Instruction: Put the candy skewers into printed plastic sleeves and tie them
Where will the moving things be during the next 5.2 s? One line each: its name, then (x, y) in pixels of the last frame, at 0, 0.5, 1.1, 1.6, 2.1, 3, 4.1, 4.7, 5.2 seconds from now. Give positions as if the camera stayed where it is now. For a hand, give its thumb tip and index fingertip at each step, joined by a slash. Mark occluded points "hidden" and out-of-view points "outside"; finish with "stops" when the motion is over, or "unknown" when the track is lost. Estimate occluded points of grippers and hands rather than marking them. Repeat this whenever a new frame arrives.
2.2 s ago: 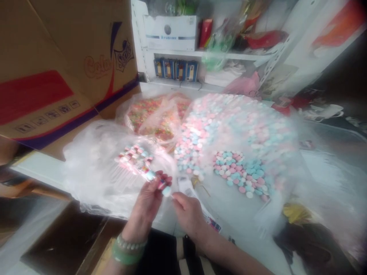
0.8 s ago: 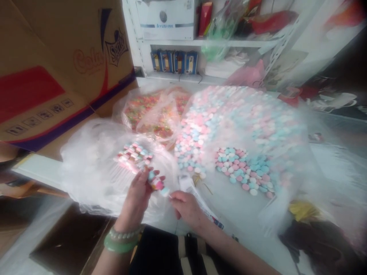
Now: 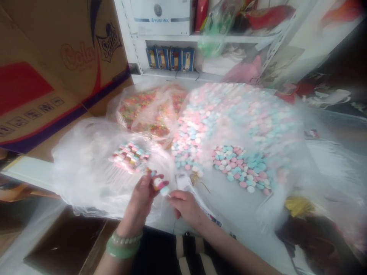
candy skewer in printed sleeve: (158, 183) (156, 187) (155, 185) (155, 185) (159, 180) (165, 175) (168, 172) (158, 180) (161, 180)
left hand: (151, 171)/(156, 173) (148, 173)/(156, 176) (155, 178)/(156, 182) (155, 179)/(154, 187) (154, 177)/(159, 186) (159, 188)/(157, 191) (155, 176)/(158, 178) (152, 171)/(156, 171) (159, 172)/(165, 173)
right hand: (169, 199)/(171, 209) (169, 203)/(169, 211) (169, 201)/(170, 210) (170, 202)/(171, 211) (171, 196)/(172, 205) (175, 192)/(175, 195) (178, 189)/(179, 193) (173, 196)/(174, 202) (174, 194)/(171, 198)

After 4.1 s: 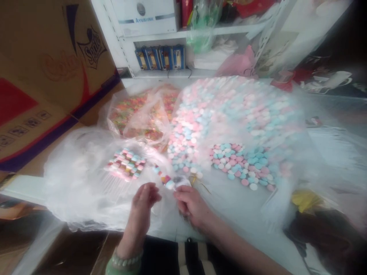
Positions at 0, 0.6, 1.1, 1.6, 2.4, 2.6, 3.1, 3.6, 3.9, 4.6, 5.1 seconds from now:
candy skewer in printed sleeve: (164, 178) (154, 187) (157, 186) (157, 185) (154, 187) (153, 187) (157, 185) (161, 187) (163, 187) (165, 188) (166, 189)
left hand: (150, 184)/(154, 185) (148, 178)/(152, 178) (154, 179)/(161, 180) (154, 177)/(158, 177) (147, 180)/(148, 178) (142, 180)/(146, 176) (148, 177)/(153, 175) (158, 180)/(165, 180) (160, 181)/(166, 180) (164, 182)/(170, 183) (165, 184)/(170, 184)
right hand: (175, 195)/(178, 199) (171, 203)/(172, 210) (172, 201)/(169, 205) unknown

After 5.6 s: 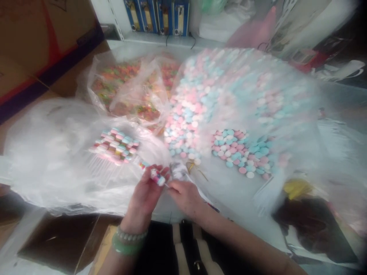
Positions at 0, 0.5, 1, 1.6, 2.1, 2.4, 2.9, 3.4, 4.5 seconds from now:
candy skewer in printed sleeve: (154, 174) (153, 172) (154, 171) (152, 173) (153, 174) (152, 173) (156, 171) (155, 174) (149, 187)
left hand: (150, 168)/(155, 167) (151, 165)/(157, 166) (157, 167)/(163, 171) (140, 159)/(147, 161) (149, 163)/(152, 162) (145, 164)/(152, 163) (153, 162)/(157, 165) (153, 163)/(155, 165) (141, 176)/(149, 179)
right hand: (171, 191)/(171, 197) (168, 192)/(170, 199) (167, 188)/(168, 191) (168, 191)/(167, 193) (169, 191)/(166, 192) (170, 189)/(161, 180) (172, 188)/(164, 180) (168, 192)/(169, 192) (170, 207)/(170, 207)

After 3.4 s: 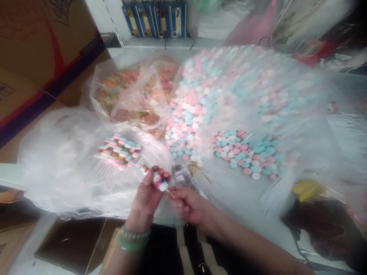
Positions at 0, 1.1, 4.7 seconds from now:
candy skewer in printed sleeve: (156, 178) (150, 192) (183, 198)
left hand: (154, 167)/(156, 170) (143, 180)/(150, 183) (176, 213)/(175, 221)
right hand: (170, 196)/(170, 196) (172, 212)/(172, 212) (177, 213)/(180, 206)

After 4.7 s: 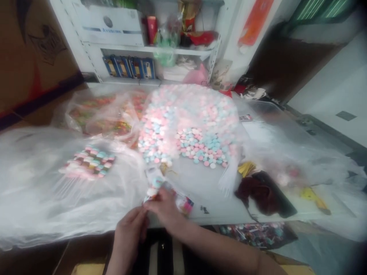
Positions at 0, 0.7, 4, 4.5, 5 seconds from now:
candy skewer in printed sleeve: (153, 190) (132, 194) hidden hidden hidden
clear printed plastic sleeve: hidden hidden (154, 191) (171, 196) (143, 204)
left hand: (147, 207)/(147, 217) (131, 207)/(131, 215) unknown
right hand: (147, 201)/(150, 197) (164, 191)/(163, 199) (160, 198)/(158, 196) (179, 184)/(177, 184) (137, 201)/(139, 186)

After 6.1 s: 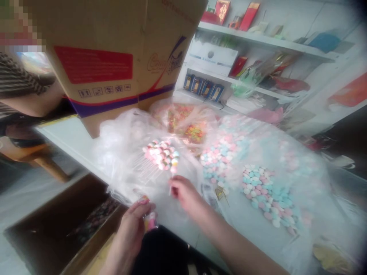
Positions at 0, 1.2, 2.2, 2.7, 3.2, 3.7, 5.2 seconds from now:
pink, blue and yellow candy skewer: (174, 164) (198, 183) (187, 204) (190, 207) (190, 211) (189, 207) (191, 204)
clear printed plastic sleeve: (149, 212) (192, 206) (160, 193) (178, 198) (181, 203) (185, 204) (191, 204)
left hand: (154, 205)/(149, 202) (188, 196)/(187, 199) (153, 188)/(158, 186) (171, 188)/(172, 188) (173, 191)/(175, 192) (186, 197)/(187, 198) (213, 214)/(210, 208)
right hand: (169, 183)/(172, 184) (200, 212)/(205, 220) (223, 230)/(219, 239) (216, 229)/(213, 240) (212, 237)/(211, 241) (209, 234)/(210, 247) (203, 211)/(201, 221)

